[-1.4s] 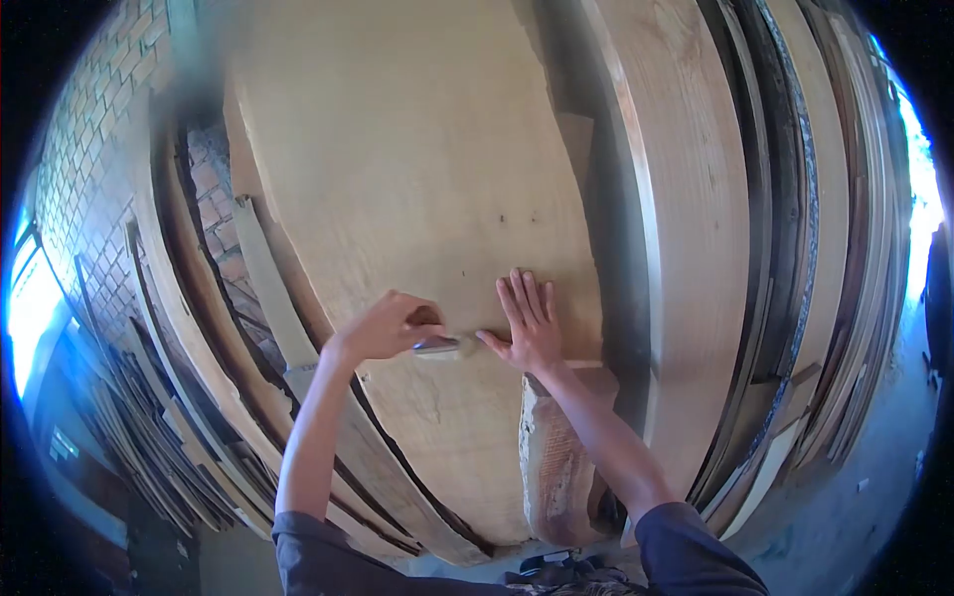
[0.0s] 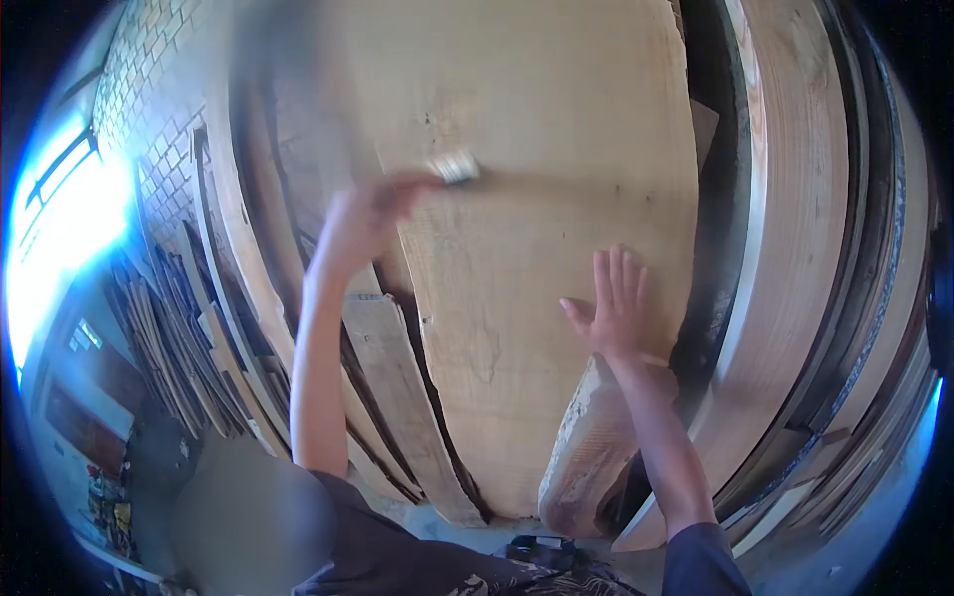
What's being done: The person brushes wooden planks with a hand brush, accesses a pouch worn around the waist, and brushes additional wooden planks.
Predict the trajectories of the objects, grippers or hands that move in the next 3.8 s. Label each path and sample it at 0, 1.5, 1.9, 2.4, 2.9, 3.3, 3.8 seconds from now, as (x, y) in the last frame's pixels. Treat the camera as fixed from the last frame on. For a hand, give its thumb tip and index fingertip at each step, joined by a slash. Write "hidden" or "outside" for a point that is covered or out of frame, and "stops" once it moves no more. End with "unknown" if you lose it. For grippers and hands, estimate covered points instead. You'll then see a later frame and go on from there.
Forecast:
small hand brush with pale bristles: (446, 174) (447, 84) (538, 253) (621, 203) (642, 77) (652, 145) (586, 254)
left hand: (419, 194)/(430, 180) (439, 125)/(448, 104) (520, 247)/(527, 238) (607, 216)/(613, 208) (636, 135)/(665, 125) (648, 113)/(647, 106) (573, 247)/(578, 243)

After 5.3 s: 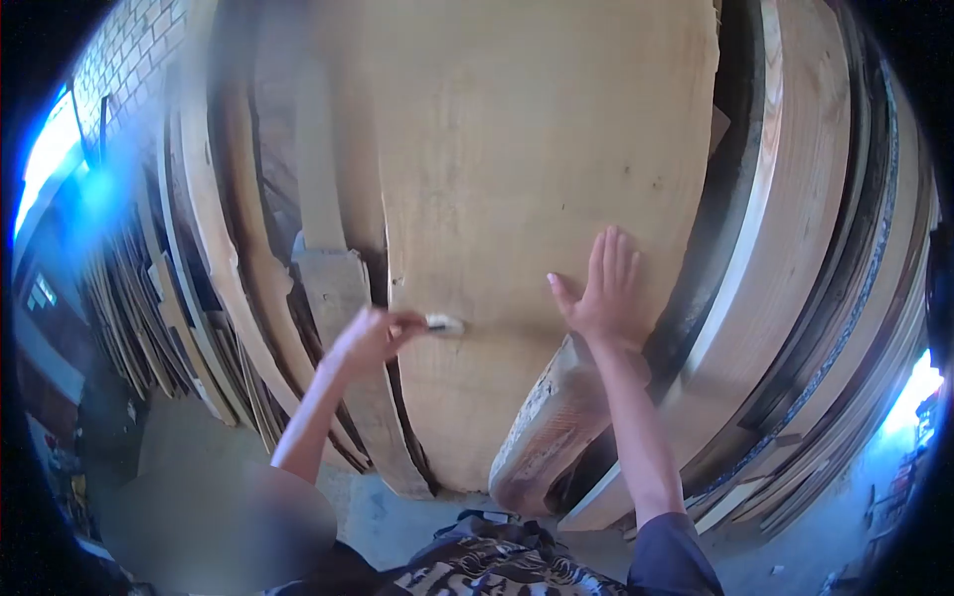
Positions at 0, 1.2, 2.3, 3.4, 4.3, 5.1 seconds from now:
small hand brush with pale bristles: (435, 325) hidden (854, 243) (847, 202) (840, 303) (820, 296)
left hand: (417, 327)/(420, 321) (419, 527)/(416, 525) (841, 253)/(849, 245) (837, 219)/(842, 209) (841, 326)/(842, 320) (831, 279)/(822, 272)
right hand: (556, 274)/(603, 234) outside (734, 362)/(761, 330) (727, 382)/(763, 346) stops

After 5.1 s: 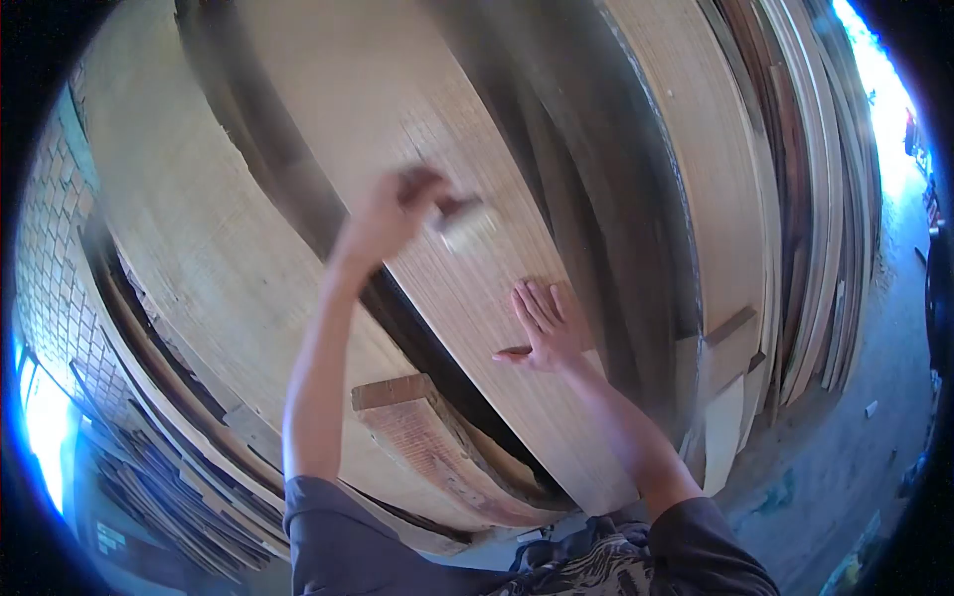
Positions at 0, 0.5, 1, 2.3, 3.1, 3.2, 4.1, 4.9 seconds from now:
small hand brush with pale bristles: (456, 215) (515, 260) (481, 205) (442, 253) (439, 584) outside (477, 561) outside
left hand: (442, 187)/(438, 189) (517, 271)/(533, 259) (453, 229)/(473, 211) (461, 318)/(478, 297) (454, 579)/(456, 578) outside (479, 564)/(485, 554) (462, 575)/(467, 570)

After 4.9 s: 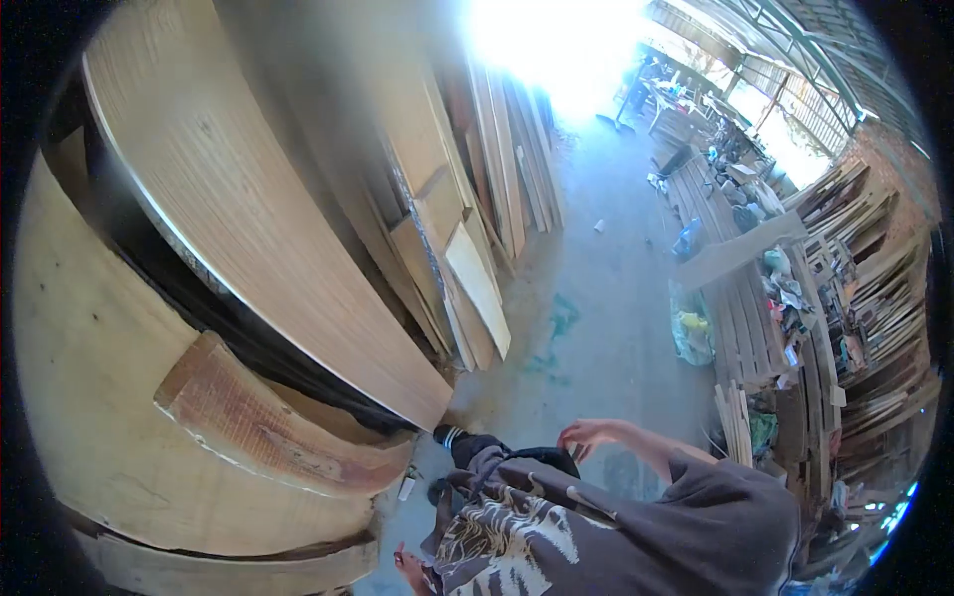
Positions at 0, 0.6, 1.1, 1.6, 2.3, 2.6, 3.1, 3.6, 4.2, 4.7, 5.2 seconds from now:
small hand brush with pale bristles: (412, 581) outside (421, 591) (421, 574) (402, 557) (424, 465) (454, 448) (417, 442) (416, 429) (455, 365) (460, 361)
left hand: (400, 544)/(398, 537) outside (410, 566)/(405, 557) (425, 569)/(425, 562) (386, 521)/(386, 522) (440, 464)/(438, 460) (483, 444)/(477, 440) (480, 453)/(473, 448) (447, 426)/(441, 413) (499, 383)/(508, 365) (504, 374)/(510, 354)
right hand: (559, 443)/(555, 450) (529, 454)/(524, 460) (533, 456)/(527, 461) (571, 470)/(568, 468) (555, 473)/(544, 480) (549, 454)/(540, 463) (569, 438)/(560, 464) (566, 400)/(563, 436) (533, 372)/(536, 403) (574, 426)/(569, 428) (573, 392)/(570, 400)

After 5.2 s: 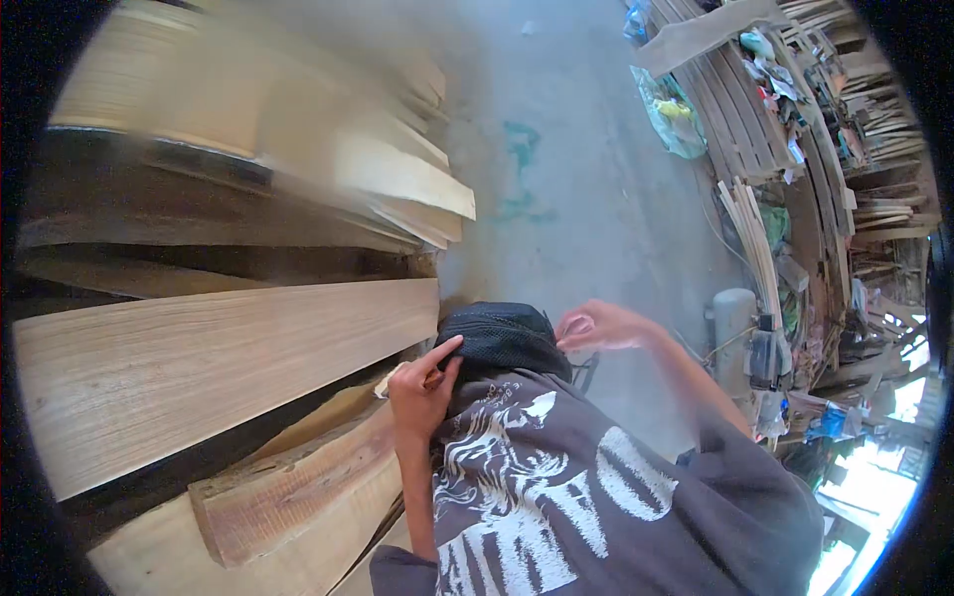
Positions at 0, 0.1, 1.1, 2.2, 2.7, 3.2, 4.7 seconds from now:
small hand brush with pale bristles: (396, 381) (392, 379) (377, 381) (393, 331) (411, 295) (425, 295) (407, 302)
left hand: (458, 362)/(455, 337) (457, 358)/(453, 332) (439, 354)/(433, 330) (431, 296)/(420, 310) (429, 275)/(434, 293) (442, 280)/(440, 306) (418, 274)/(417, 309)
right hand: (560, 345)/(560, 347) (555, 337)/(559, 340) (558, 356)/(547, 349) (501, 307)/(484, 272) (515, 323)/(488, 278) (507, 309)/(488, 275) (515, 325)/(497, 273)

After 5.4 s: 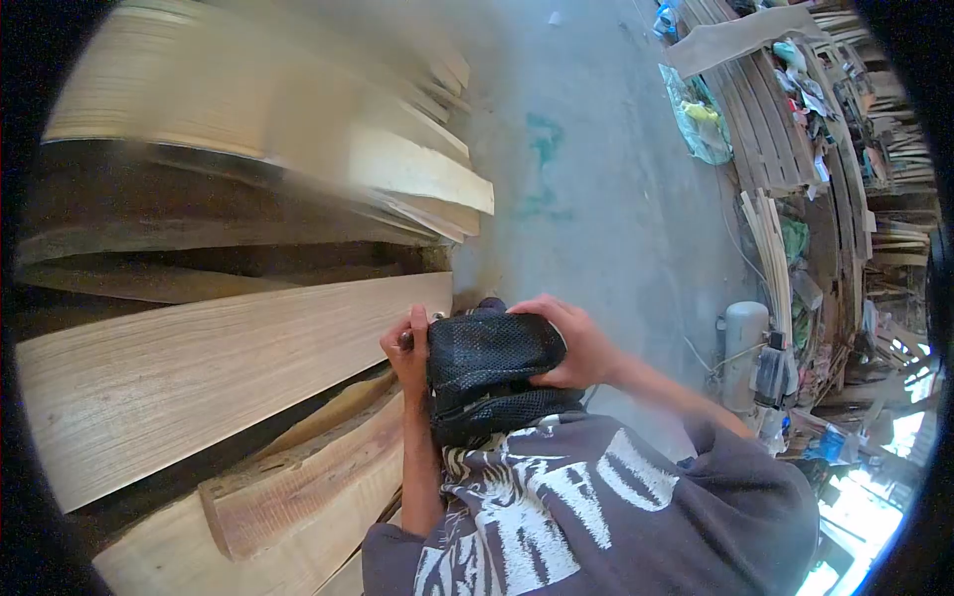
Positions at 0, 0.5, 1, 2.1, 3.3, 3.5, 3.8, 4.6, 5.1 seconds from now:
small hand brush with pale bristles: (417, 334) (414, 330) (405, 331) (422, 312) (414, 320) (414, 320) (414, 320) (345, 366) (342, 363)
left hand: (414, 304)/(427, 335) (383, 319)/(412, 336) (379, 326)/(403, 338) (459, 328)/(430, 328) (457, 326)/(429, 329) (454, 325)/(425, 329) (463, 354)/(426, 330) (461, 373)/(417, 337) (449, 350)/(412, 334)
right hand: (530, 379)/(513, 312) (524, 385)/(500, 320) (518, 388)/(487, 323) (511, 374)/(481, 310) (510, 373)/(485, 319) (508, 371)/(483, 317) (509, 372)/(482, 320) (505, 377)/(483, 334) (496, 374)/(472, 324)

